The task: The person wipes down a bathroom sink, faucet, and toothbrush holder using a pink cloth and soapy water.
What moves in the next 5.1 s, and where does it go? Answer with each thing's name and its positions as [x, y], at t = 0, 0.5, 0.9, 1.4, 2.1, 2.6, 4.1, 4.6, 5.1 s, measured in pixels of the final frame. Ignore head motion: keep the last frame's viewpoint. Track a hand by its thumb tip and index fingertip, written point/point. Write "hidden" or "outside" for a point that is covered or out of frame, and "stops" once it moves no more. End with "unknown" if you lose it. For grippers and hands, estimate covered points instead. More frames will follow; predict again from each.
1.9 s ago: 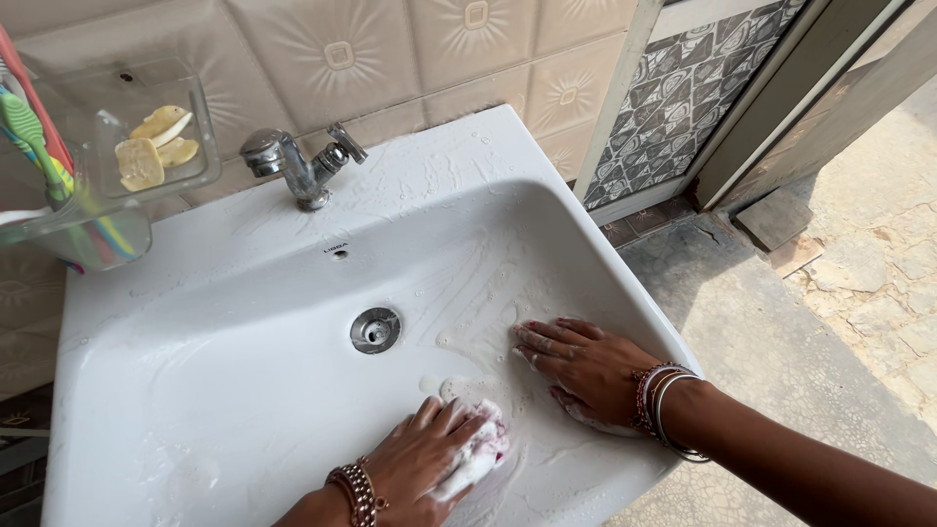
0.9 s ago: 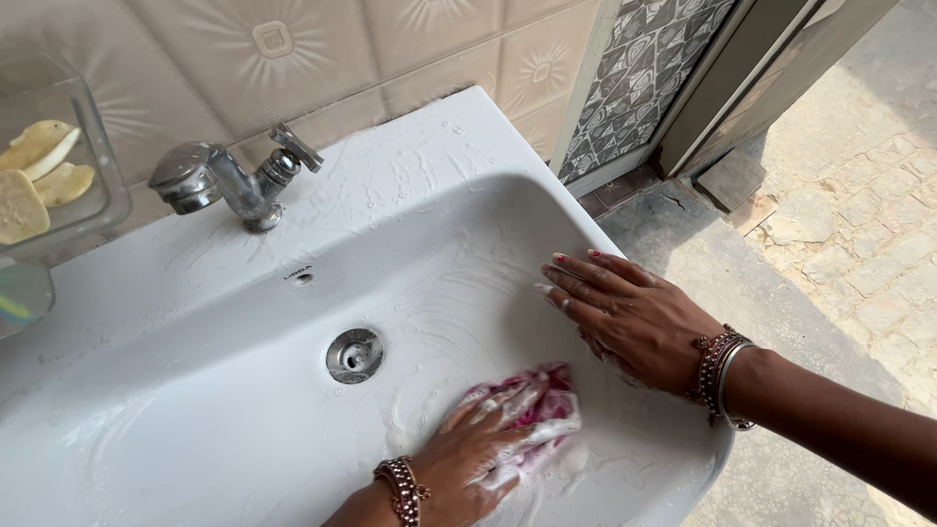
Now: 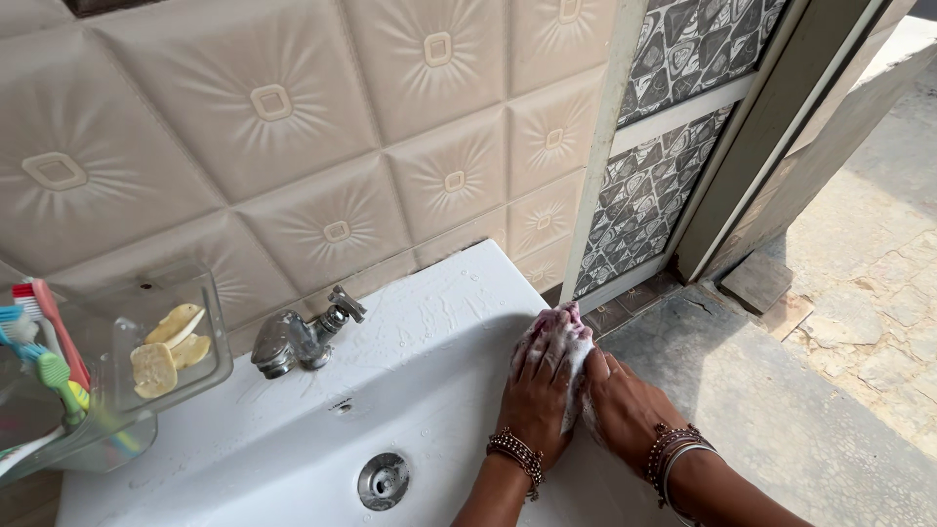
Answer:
pink cloth: [559, 340] [487, 309] [455, 311] [414, 340] [339, 332] [260, 384] [204, 446] [86, 378] [88, 347]
pale yellow soap pieces: [170, 348] [170, 348] [170, 348] [170, 348] [170, 348] [170, 348] hidden [259, 319] hidden
left hand: [566, 371]/[571, 322] [475, 324]/[487, 290] [490, 341]/[447, 291] [439, 359]/[438, 326] [381, 355]/[370, 315] [351, 354]/[311, 319] [168, 420]/[180, 385] [54, 369]/[25, 321] [88, 370]/[87, 308]
right hand: [594, 375]/[595, 348] [556, 356]/[536, 307] [536, 342]/[504, 298] [518, 328]/[474, 295] [519, 330]/[461, 300] [360, 345]/[339, 306] [213, 368]/[192, 336] [230, 411]/[196, 392] [237, 434]/[183, 378]

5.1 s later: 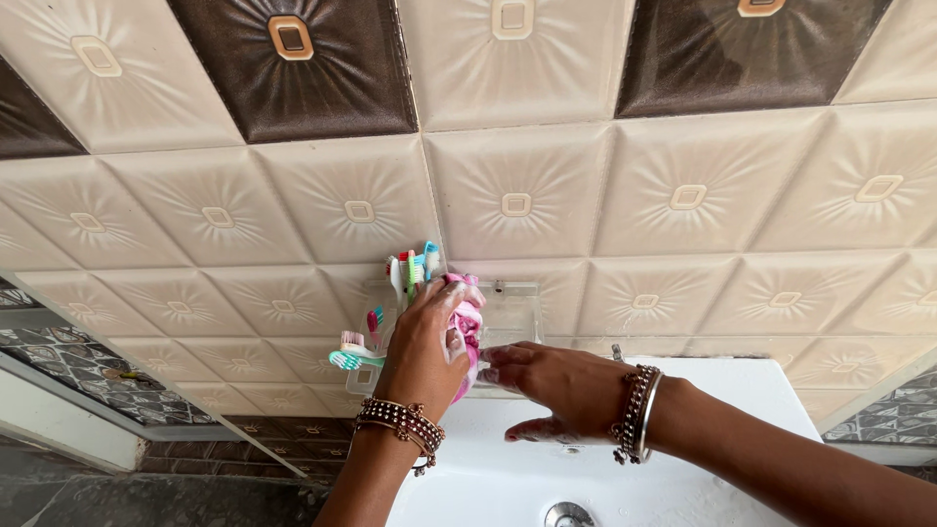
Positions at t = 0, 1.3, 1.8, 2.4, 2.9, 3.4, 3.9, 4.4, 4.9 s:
pink cloth: [463, 325] [539, 328] [533, 348] [491, 308] [400, 431] [383, 388] [348, 282] outside [441, 520]
bunch of colourful toothbrushes: [407, 285] [407, 285] [407, 285] [407, 285] [407, 285] [393, 312] [377, 339] [495, 471] outside
pink toothbrush with blue and magenta bristles: [373, 324] [373, 324] [373, 324] [373, 324] [373, 324] [377, 330] [352, 242] [466, 480] hidden
left hand: [454, 340]/[475, 299] [516, 328]/[520, 295] [519, 347]/[524, 320] [502, 336]/[496, 291] [393, 441]/[393, 410] [381, 351]/[369, 316] [376, 256]/[357, 230] [446, 469]/[422, 463] [434, 466]/[444, 471]
right hand: [513, 437]/[487, 369] [547, 293]/[515, 320] [548, 281]/[520, 328] [545, 285]/[528, 320] [409, 396]/[432, 314] [439, 295]/[434, 288] [399, 311]/[419, 283] [494, 507]/[520, 507] [506, 526]/[514, 513]

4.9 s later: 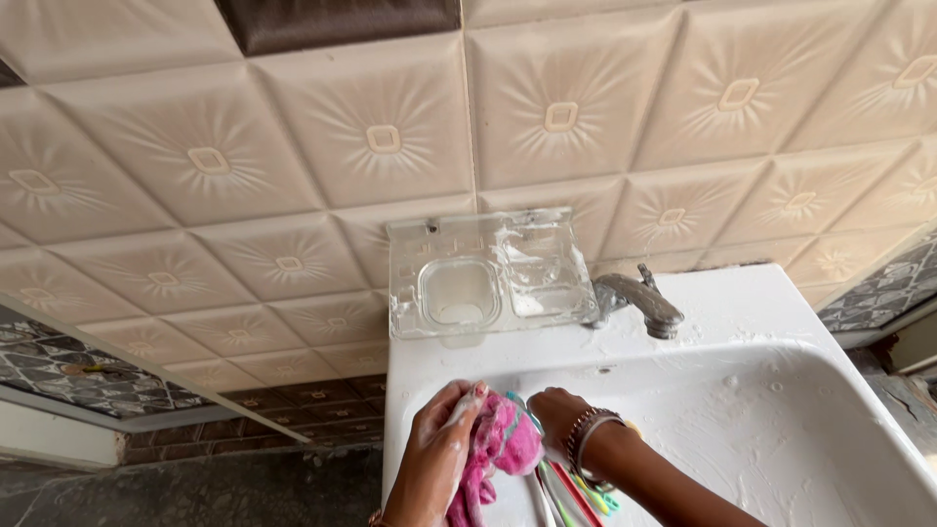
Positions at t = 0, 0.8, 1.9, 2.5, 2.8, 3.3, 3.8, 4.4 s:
pink cloth: [495, 446] [383, 266] [421, 243] [381, 367] [381, 301] [452, 318] [470, 382] [482, 343]
bunch of colourful toothbrushes: [564, 486] [530, 399] stops
clear plastic cup: [460, 297] [447, 294] [551, 232] [584, 242] [554, 246] [552, 260] [600, 430] [601, 374]
left hand: [477, 398]/[488, 401] [358, 233]/[369, 197] [431, 269]/[436, 229] [373, 336]/[381, 326] [330, 297]/[399, 245] [460, 306]/[475, 283] [466, 398]/[479, 389] [511, 348]/[504, 335]
right hand: [541, 445]/[545, 432] [431, 335]/[442, 324] [542, 269]/[543, 244] [554, 281]/[566, 202] [520, 295]/[566, 190] [523, 286]/[564, 213] [583, 449]/[613, 386] [647, 362]/[619, 357]

